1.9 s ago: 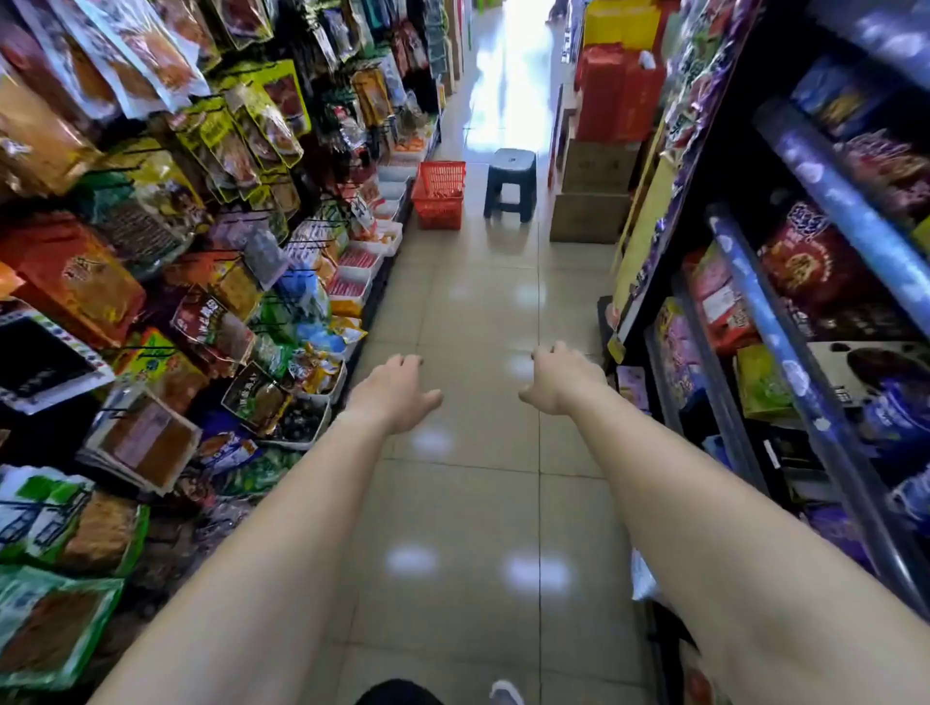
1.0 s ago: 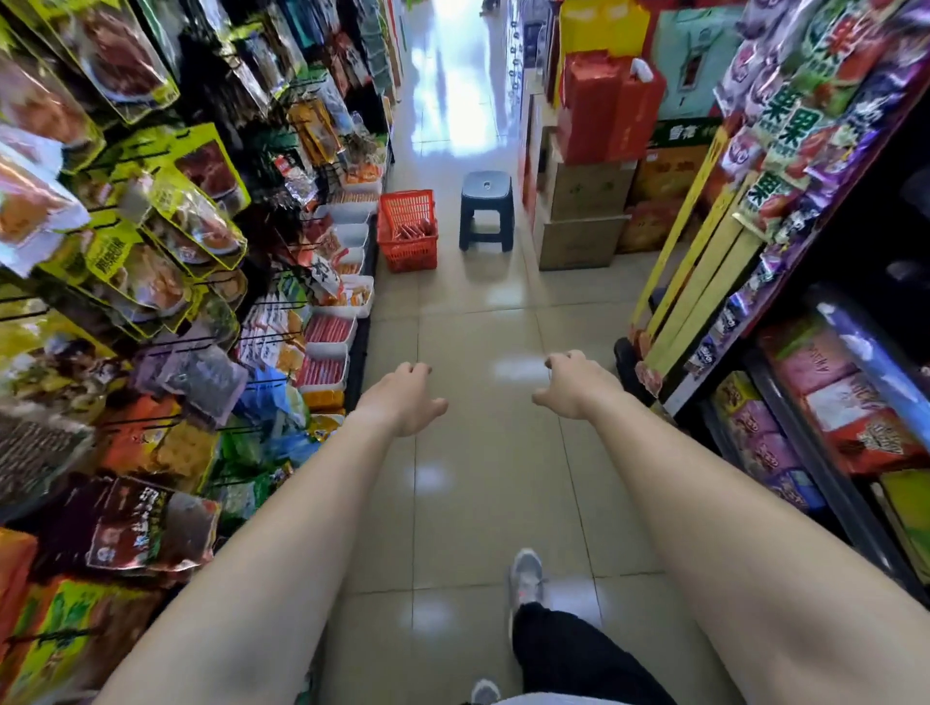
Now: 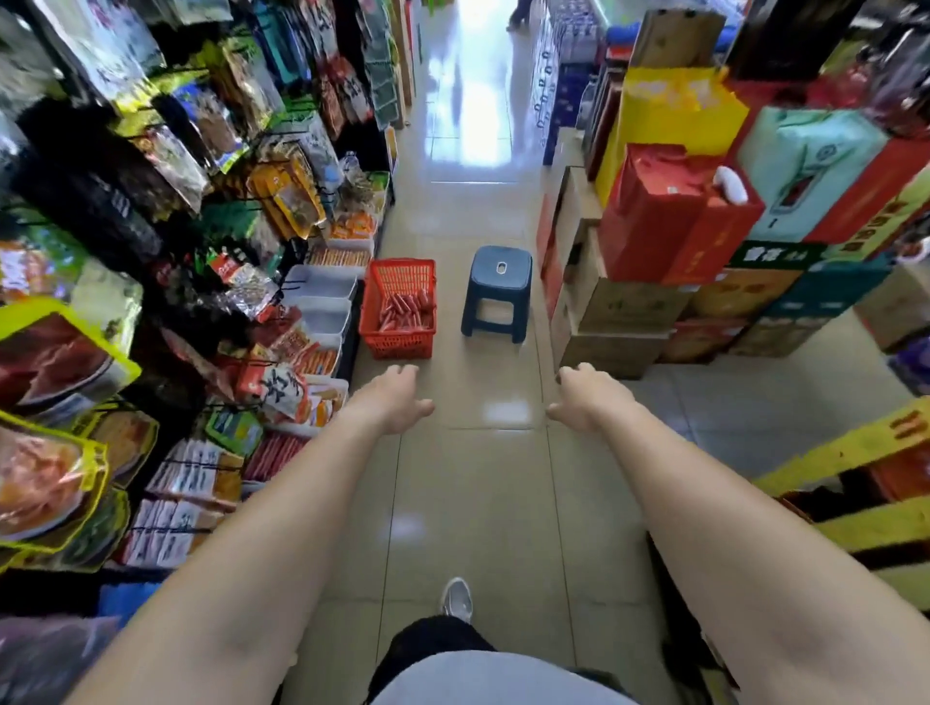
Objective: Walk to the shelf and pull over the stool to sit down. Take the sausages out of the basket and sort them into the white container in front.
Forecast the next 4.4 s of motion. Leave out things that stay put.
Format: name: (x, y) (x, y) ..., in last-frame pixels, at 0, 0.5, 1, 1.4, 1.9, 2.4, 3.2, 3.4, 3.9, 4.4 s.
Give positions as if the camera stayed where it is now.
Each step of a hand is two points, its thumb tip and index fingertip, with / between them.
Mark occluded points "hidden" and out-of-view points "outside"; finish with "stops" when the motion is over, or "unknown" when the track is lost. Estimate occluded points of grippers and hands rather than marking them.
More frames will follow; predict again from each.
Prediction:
thick red sausage: hidden hidden hidden hidden hidden hidden (390, 305) (390, 305) (390, 305) (382, 330)
left hand: (433, 400)/(413, 366) (466, 244)/(451, 233) (465, 161)/(452, 158) (432, 124)/(420, 123) (400, 85)/(388, 86) (361, 93)/(350, 102) (381, 258)/(376, 268) (399, 273)/(393, 286) (403, 289)/(397, 300) (399, 323)/(396, 341)
right hand: (549, 410)/(563, 384) (537, 255)/(547, 248) (519, 158)/(525, 156) (485, 116)/(491, 116) (436, 74)/(440, 74) (377, 93)/(372, 102) (383, 240)/(373, 243) (397, 255)/(390, 262) (411, 274)/(405, 279) (391, 327)/(377, 330)

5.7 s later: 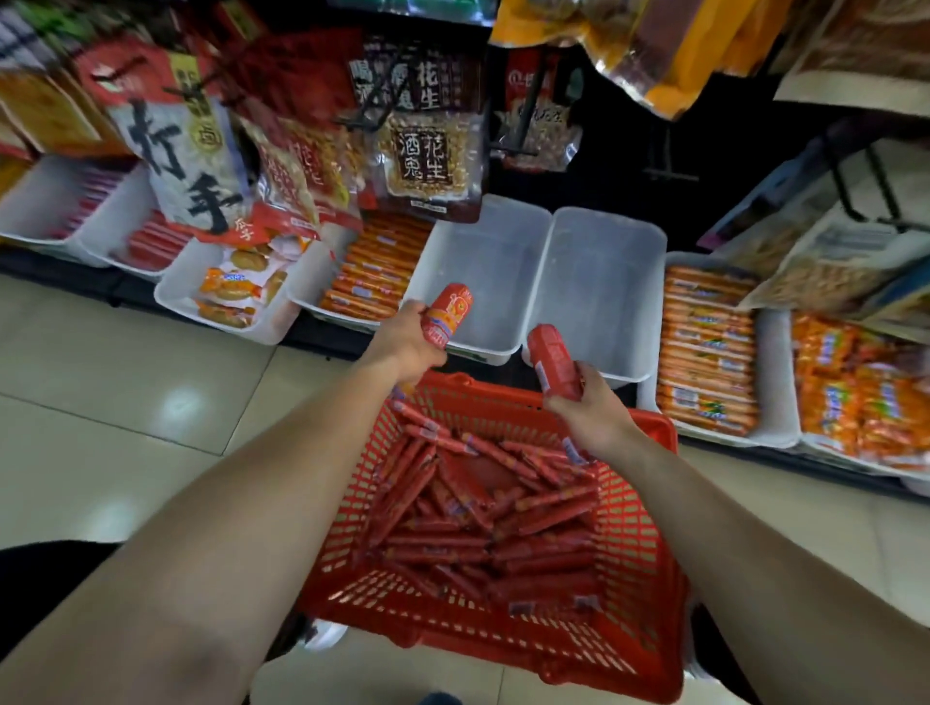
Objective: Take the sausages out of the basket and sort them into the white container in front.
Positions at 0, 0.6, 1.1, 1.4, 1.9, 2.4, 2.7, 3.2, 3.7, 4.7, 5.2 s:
thick red sausage: (440, 323) (471, 296) stops
thick red sausage: (557, 375) (494, 291) (513, 304) stops
pair of thin red sausages: hidden hidden hidden hidden hidden hidden hidden hidden hidden (458, 492) (467, 442)
small bunch of thin red sausages: hidden hidden hidden hidden hidden hidden hidden hidden hidden (536, 535) (579, 486)
left hand: (445, 357)/(426, 311) (438, 306)/(429, 282) (421, 402)/(419, 385) (427, 513)/(415, 492) (432, 535)/(405, 470) (425, 512)/(420, 469) (433, 520)/(432, 479) (455, 512)/(440, 476) (451, 503)/(433, 470) (462, 517)/(444, 491) (475, 469)/(456, 440)
right hand: (544, 400)/(557, 376) (488, 304)/(504, 286) (534, 402)/(533, 379) (532, 491)/(521, 482) (465, 508)/(480, 483) (514, 548)/(509, 521) (556, 534)/(555, 478) (531, 523)/(554, 492) (530, 535)/(548, 504) (519, 556)/(531, 526) (553, 510)/(570, 480)

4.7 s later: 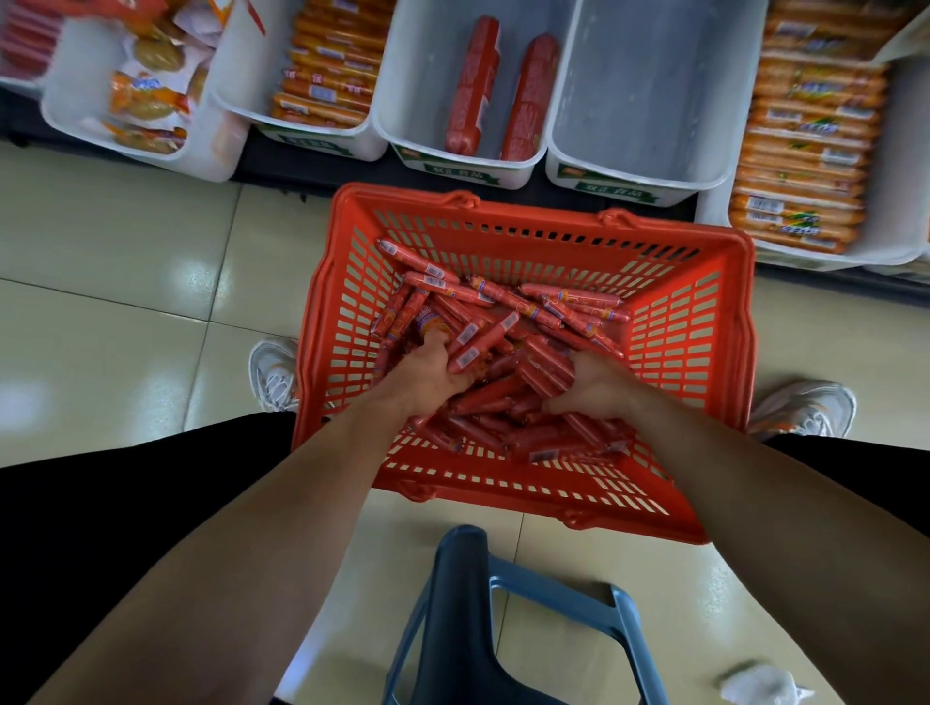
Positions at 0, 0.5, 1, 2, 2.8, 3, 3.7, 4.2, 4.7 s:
pair of thin red sausages: (468, 346) (473, 282) (526, 138) (658, 70) (652, 39) stops
small bunch of thin red sausages: (559, 387) (616, 329) (726, 168) (624, 136) stops
thick red sausage: hidden (459, 352) (459, 352) (459, 352) (459, 352) (459, 352) (459, 352) (473, 360) (481, 336)
left hand: (474, 373)/(452, 345) (485, 316)/(459, 282) (551, 168)/(522, 138) (659, 99)/(673, 51) (523, 223)/(518, 181) (476, 331)/(462, 294) (469, 390)/(474, 345) (484, 389)/(474, 342) (498, 356)/(478, 325)
right hand: (540, 409)/(554, 378) (584, 359)/(606, 323) (675, 184)/(720, 145) (770, 128)/(776, 99) (683, 197)/(681, 171) (612, 302)/(606, 274) (536, 368)/(518, 342) (532, 371)/(533, 328) (536, 373)/(527, 327)

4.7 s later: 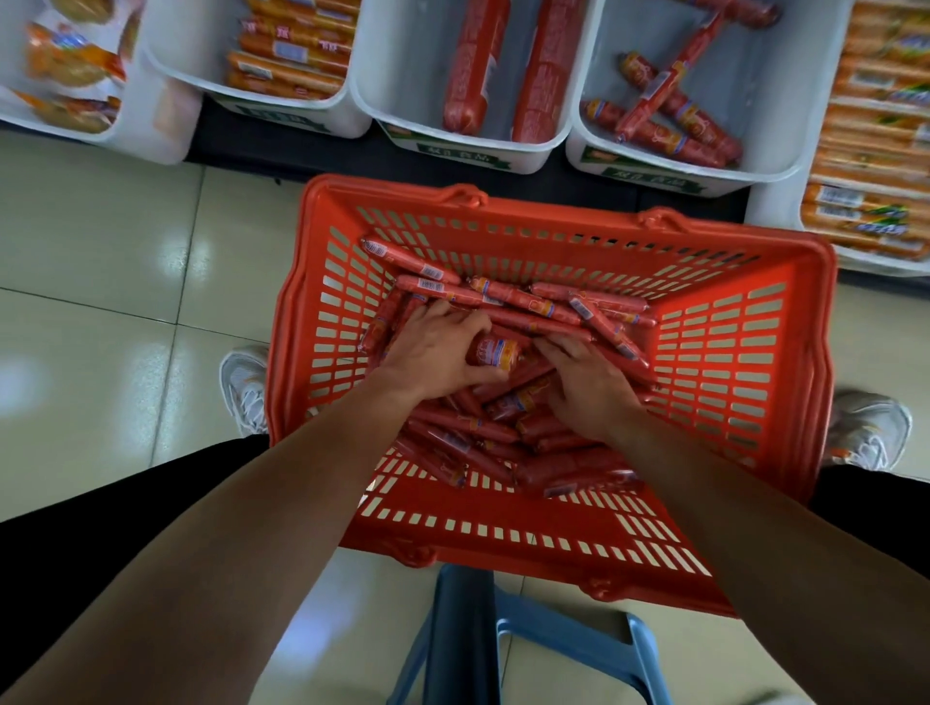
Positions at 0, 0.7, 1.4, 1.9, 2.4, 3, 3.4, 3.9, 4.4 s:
thick red sausage: (487, 350) (493, 314) (506, 344) (510, 316) (428, 286) (357, 39) outside (464, 49) (464, 49)
thick red sausage: hidden (515, 381) (538, 388) (541, 388) (630, 343) (563, 32) (424, 37) stops
left hand: (507, 375)/(483, 333) (499, 342)/(479, 301) (484, 378)/(470, 325) (499, 353)/(475, 303) (420, 360)/(383, 308) (364, 111)/(315, 79) (412, 37)/(371, 4) (430, 95)/(404, 54) (432, 344)/(429, 318)
right hand: (550, 390)/(540, 335) (532, 401)/(548, 361) (542, 402)/(568, 380) (537, 424)/(557, 396) (638, 400)/(656, 351) (555, 95)/(604, 62) (525, 126)/(537, 90) (567, 159)/(568, 113) (629, 343)/(640, 296)

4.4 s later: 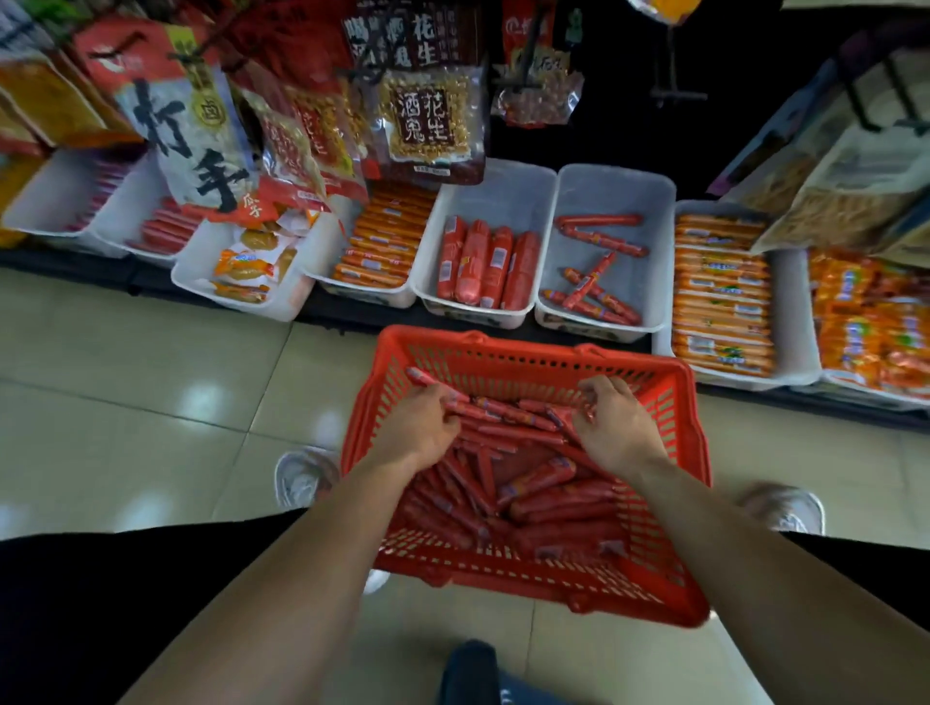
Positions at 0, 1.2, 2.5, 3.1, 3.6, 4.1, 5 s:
handful of thin red sausages: hidden (457, 410) (460, 431) (456, 430) (457, 385) (487, 254) (462, 253)
handful of thin red sausages: hidden (530, 414) (517, 427) (546, 438) (610, 393) (626, 201) (568, 256)
left hand: (454, 418)/(452, 404) (448, 421)/(452, 396) (478, 444)/(457, 406) (469, 437)/(455, 403) (479, 390)/(459, 357) (509, 263)/(496, 224) (483, 260)/(464, 229)
right hand: (576, 416)/(581, 390) (538, 445)/(550, 405) (521, 468)/(530, 431) (533, 467)/(539, 446) (582, 424)/(590, 394) (605, 242)/(620, 222) (539, 280)/(547, 258)

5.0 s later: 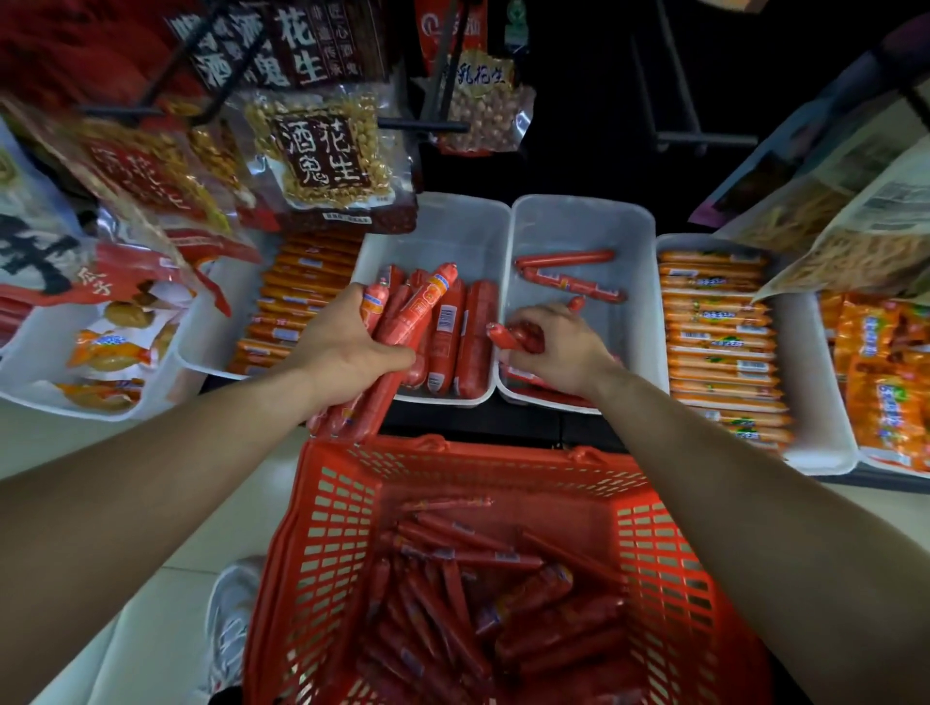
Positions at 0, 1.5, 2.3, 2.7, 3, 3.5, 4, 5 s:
handful of thin red sausages: (389, 346) (442, 343) (571, 362) (565, 353) (568, 347) (573, 338) (570, 344) (570, 344)
handful of thin red sausages: (535, 340) (573, 385) stops
left hand: (418, 355)/(390, 311) (469, 354)/(449, 303) (555, 366)/(574, 340) (566, 328)/(576, 319) (573, 318)/(586, 311) (567, 305)/(582, 293) (478, 425)/(497, 419) (442, 695)/(457, 590)
right hand: (499, 359)/(507, 324) (637, 320)/(634, 305) (617, 359)/(608, 344) (592, 378)/(591, 337) (605, 372)/(582, 355) (614, 379)/(591, 362) (631, 426)/(618, 384) (544, 657)/(553, 595)

